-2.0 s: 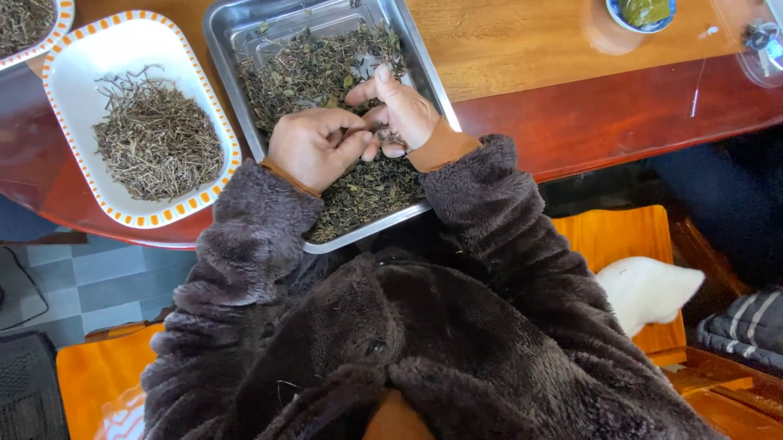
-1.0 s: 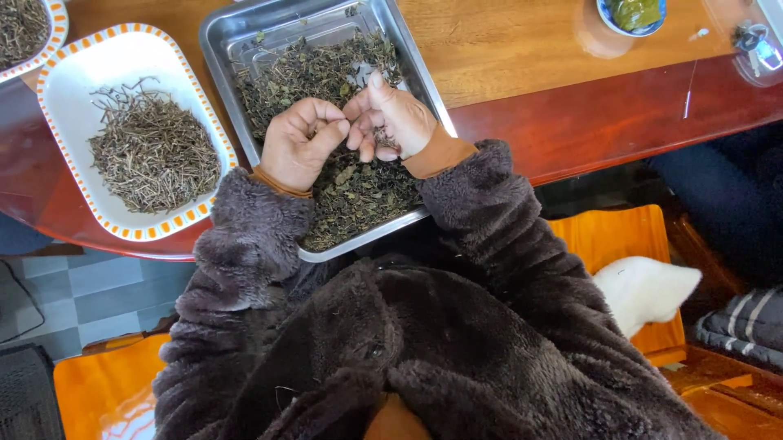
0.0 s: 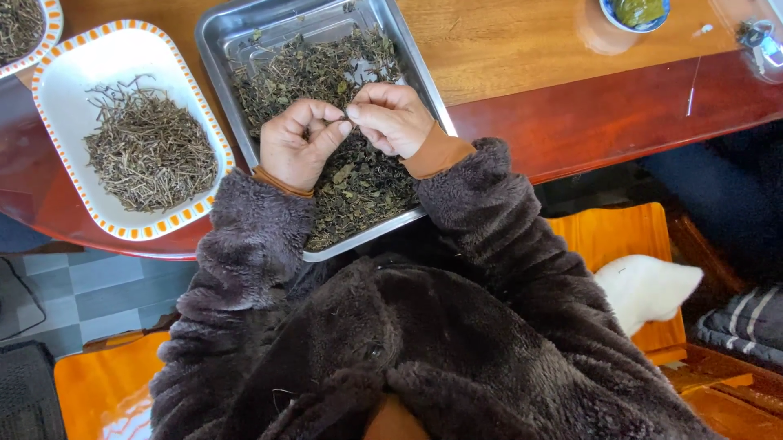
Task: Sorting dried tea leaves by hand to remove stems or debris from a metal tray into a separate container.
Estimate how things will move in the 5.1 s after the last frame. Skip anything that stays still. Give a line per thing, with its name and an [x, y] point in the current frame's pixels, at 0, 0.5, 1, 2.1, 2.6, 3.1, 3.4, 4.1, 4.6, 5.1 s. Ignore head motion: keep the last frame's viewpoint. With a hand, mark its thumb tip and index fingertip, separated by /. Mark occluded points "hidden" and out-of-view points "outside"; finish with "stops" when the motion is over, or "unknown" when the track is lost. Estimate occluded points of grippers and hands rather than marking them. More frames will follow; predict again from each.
rectangular metal tray: [333, 115] [333, 115] [333, 115] [333, 115] [333, 115] [338, 134] stops
white dish with orange-striped rim: [132, 130] [132, 130] [132, 130] [132, 130] [132, 130] [132, 130] [134, 138] [167, 153] [174, 155] [167, 155]
left hand: [348, 120]/[341, 113] [335, 118]/[332, 132] [314, 109]/[325, 113] [50, 109]/[67, 108] [117, 117]/[71, 79] [276, 101]/[265, 75] [239, 162]/[216, 143] [255, 210]/[241, 190] [259, 222]/[247, 193] [332, 169]/[331, 149]
right hand: [351, 107]/[355, 121] [358, 92]/[367, 111] [366, 142]/[360, 140] [157, 52]/[130, 57] [356, 51]/[359, 38] [431, 108]/[422, 75] [437, 117]/[440, 87] [430, 116]/[432, 84] [396, 126]/[368, 115] [359, 165]/[356, 162]

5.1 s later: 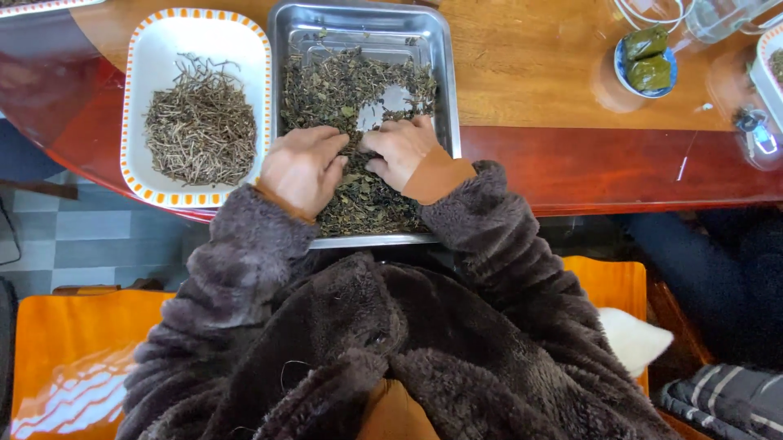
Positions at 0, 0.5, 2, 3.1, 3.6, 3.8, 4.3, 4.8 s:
left hand: [344, 156]/[347, 138] [346, 146]/[348, 130] [359, 147]/[356, 131] [378, 170]/[370, 170] [377, 165]/[371, 171] [375, 158]/[367, 165] [351, 130]/[354, 129] [365, 146]/[359, 149]
right hand: [370, 158]/[368, 155] [380, 132]/[374, 127] [360, 134]/[361, 134] [397, 104]/[394, 106] [403, 102]/[399, 97] [405, 102]/[402, 96] [365, 127]/[359, 126] [389, 104]/[386, 117]

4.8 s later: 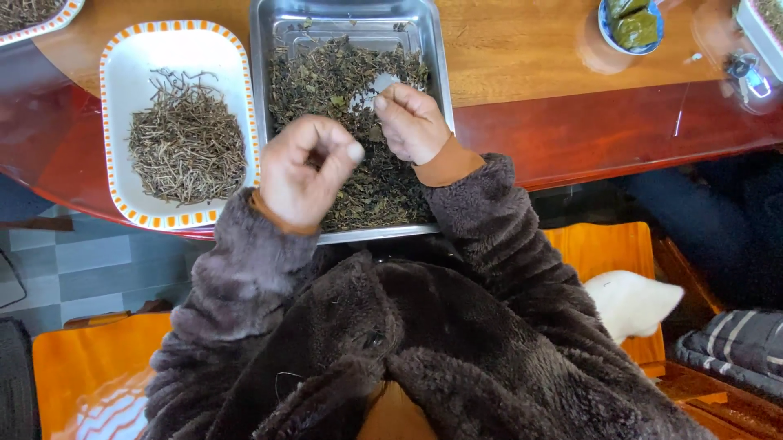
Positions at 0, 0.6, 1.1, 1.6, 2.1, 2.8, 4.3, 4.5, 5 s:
handful of dried tea leaves: hidden hidden hidden hidden hidden hidden hidden [350, 57] [328, 100]
left hand: [361, 148]/[355, 152] [277, 247]/[291, 265] [305, 115]/[290, 151] [347, 140]/[342, 116] [337, 138]/[333, 133] [334, 124]/[345, 115] [309, 110]/[321, 93] [303, 116]/[302, 79] [305, 117]/[292, 76]
right hand: [377, 99]/[376, 113] [389, 94]/[377, 101] [396, 85]/[397, 102] [375, 112]/[367, 114] [366, 123]/[362, 122] [377, 103]/[374, 107] [389, 100]/[384, 94] [389, 80]/[385, 73] [366, 101]/[336, 87]

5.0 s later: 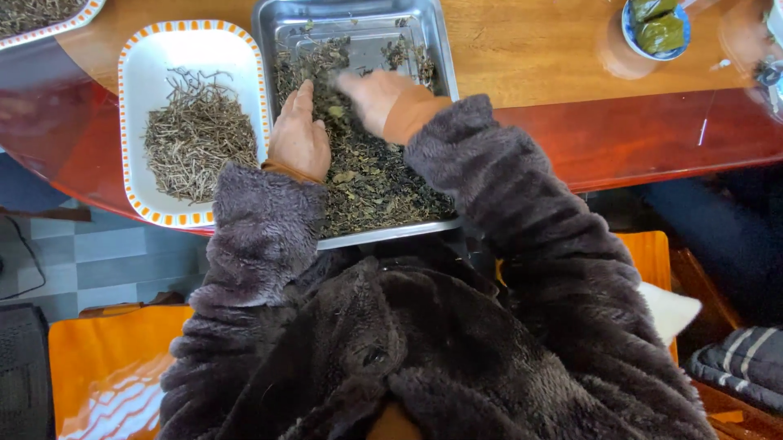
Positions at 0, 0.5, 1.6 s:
handful of dried tea leaves: [339, 104] [364, 142] [371, 154]
left hand: [316, 120]/[305, 79] [335, 134]/[344, 97] [357, 178]/[362, 173]
right hand: [377, 106]/[348, 91] [392, 142]/[379, 145] [391, 128]/[386, 130]

